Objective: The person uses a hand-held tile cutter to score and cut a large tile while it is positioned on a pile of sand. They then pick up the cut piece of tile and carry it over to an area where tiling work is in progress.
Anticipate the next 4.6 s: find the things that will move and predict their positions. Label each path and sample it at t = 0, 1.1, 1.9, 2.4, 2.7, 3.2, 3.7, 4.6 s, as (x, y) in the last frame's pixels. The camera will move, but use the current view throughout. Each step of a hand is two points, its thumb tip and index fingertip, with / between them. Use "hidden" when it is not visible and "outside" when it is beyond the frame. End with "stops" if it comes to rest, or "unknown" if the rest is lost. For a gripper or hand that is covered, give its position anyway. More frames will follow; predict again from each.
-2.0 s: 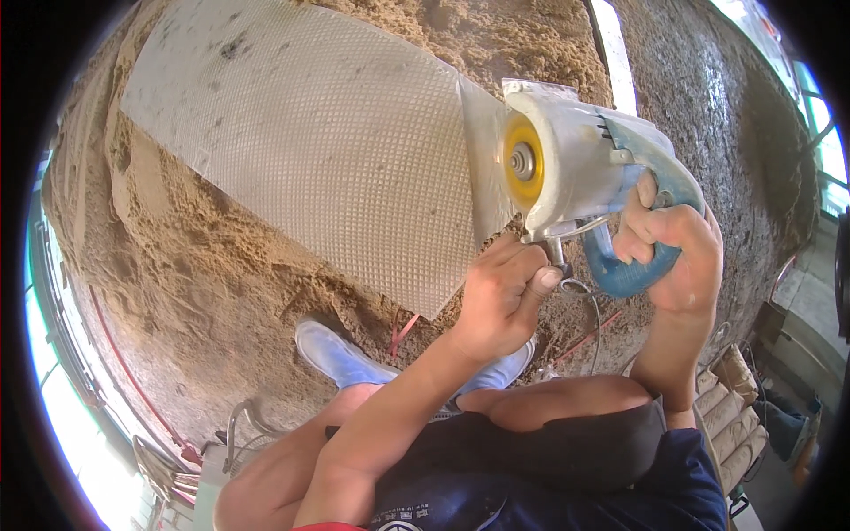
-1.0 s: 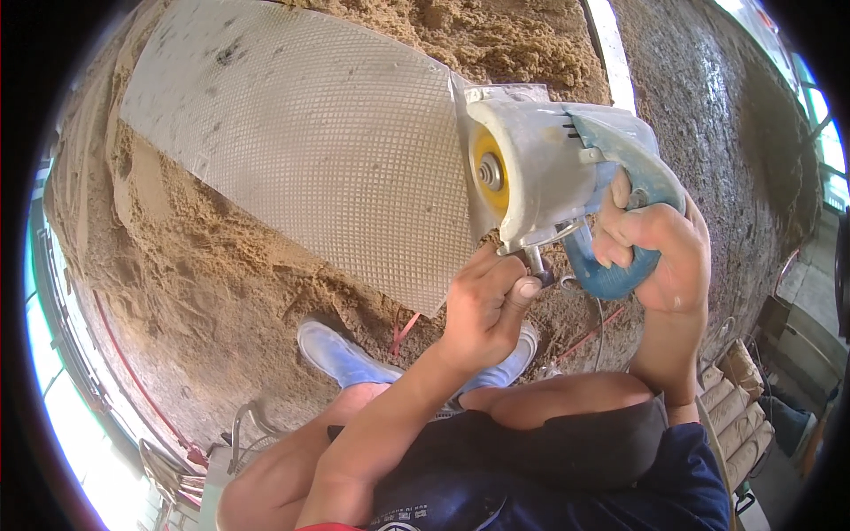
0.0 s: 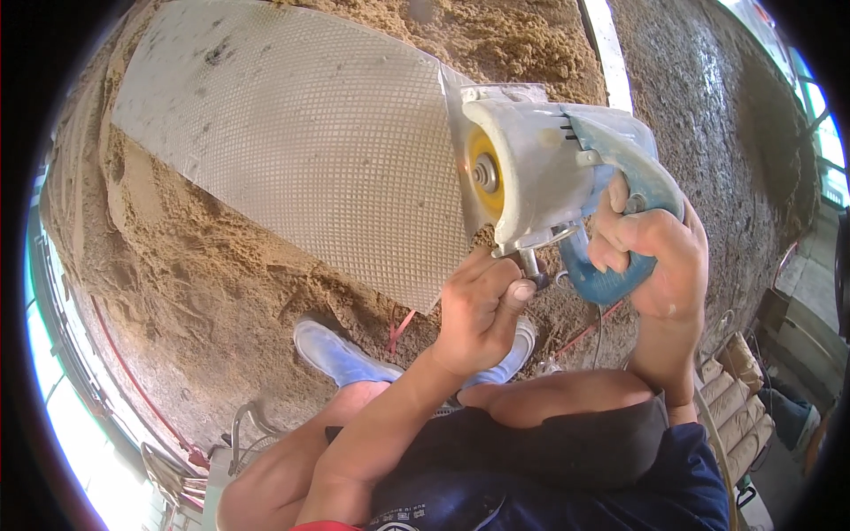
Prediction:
hand-held tile cutter with blue handle: (568, 182) (573, 191) (567, 196) (581, 197) (574, 200) (568, 202) (594, 201) (572, 210)
left hand: (534, 280)/(514, 294) (539, 290)/(519, 302) (537, 296)/(520, 304) (548, 293)/(529, 301) (542, 294)/(533, 299) (535, 297)/(517, 311) (556, 298)/(537, 302) (540, 304)/(526, 311)
right hand: (630, 224)/(610, 197) (636, 238)/(620, 209) (629, 245)/(614, 215) (646, 245)/(631, 216) (634, 250)/(619, 222) (631, 251)/(618, 222) (652, 254)/(643, 226) (635, 261)/(621, 234)

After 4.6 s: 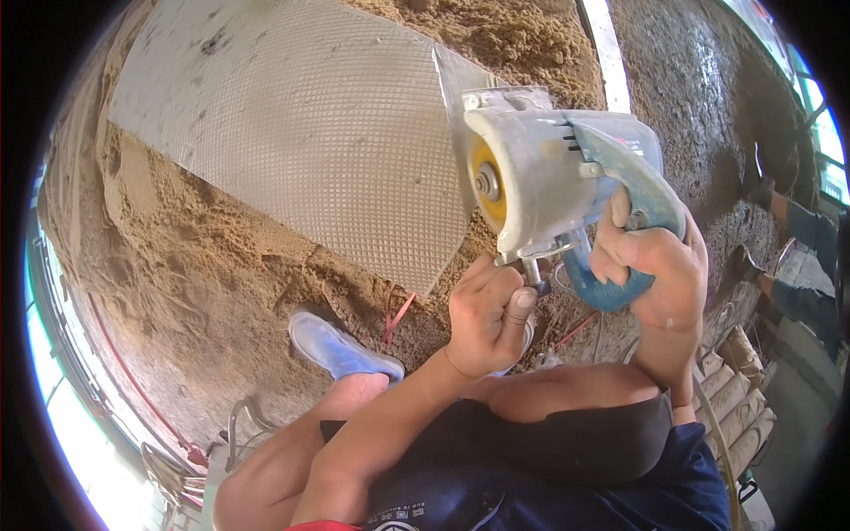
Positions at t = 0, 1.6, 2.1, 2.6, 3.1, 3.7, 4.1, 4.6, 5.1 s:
hand-held tile cutter with blue handle: (568, 189) (564, 174) (670, 179) (640, 263) (612, 284) hidden hidden hidden hidden
large rectangular tile: (303, 125) (303, 125) (303, 125) (303, 125) (303, 125) (272, 94) (243, 116) hidden hidden
left hand: (538, 288)/(523, 296) (531, 274)/(511, 293) (602, 281)/(587, 252) (477, 319)/(483, 240) (444, 281)/(450, 199) (234, 190)/(254, 195) (226, 195)/(255, 209) (128, 334)/(209, 336) unknown
right hand: (635, 238)/(619, 211) (633, 213)/(612, 186) (744, 224)/(733, 201) (693, 263)/(689, 269) (655, 316)/(648, 309) (461, 52)/(477, 43) (385, 63)/(443, 74) unknown

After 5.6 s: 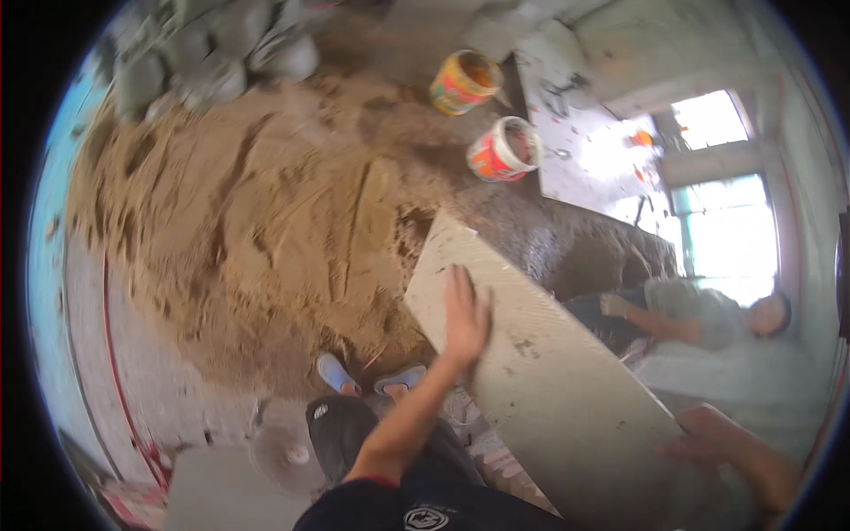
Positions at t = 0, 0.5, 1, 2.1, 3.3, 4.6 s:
large rectangular tile: (558, 385) (571, 435) (555, 357) (538, 96) (634, 128) (675, 126)
long wooden-handled shovel: hidden (631, 242) (631, 242) (637, 237) (597, 278) hidden
left hand: (464, 297)/(440, 270) (498, 399)/(509, 399) (505, 332)/(519, 333) (534, 21)/(537, 26) (640, 92)/(642, 100) (678, 117)/(678, 125)
right hand: (651, 451)/(650, 432) (632, 485)/(638, 485) (603, 466)/(605, 451) (608, 216)/(594, 208) (579, 295)/(577, 299) (664, 166)/(656, 170)

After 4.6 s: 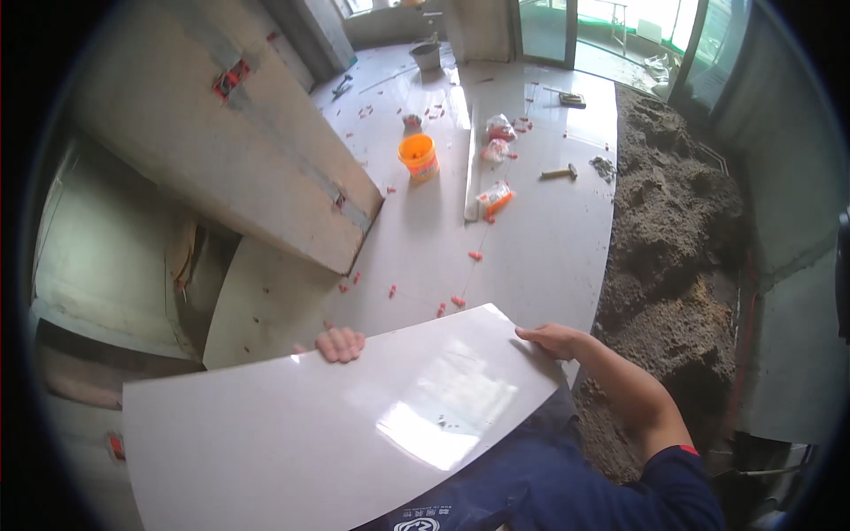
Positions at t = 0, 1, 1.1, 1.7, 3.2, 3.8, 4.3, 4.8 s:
large rectangular tile: (345, 431) (388, 129) (394, 112) (352, 67) (351, 34) (370, 14) outside outside
left hand: (297, 345)/(335, 363) (350, 82)/(361, 77) (361, 64)/(372, 61) (329, 19)/(341, 20) (322, 15)/(325, 21) (320, 31)/(326, 36) (345, 13)/(351, 15) (354, 7)/(357, 12)
right hand: (516, 332)/(523, 346) (516, 152)/(526, 174) (522, 141)/(529, 164) (462, 81)/(471, 96) (415, 46)/(418, 54) outside/(416, 4) outside outside

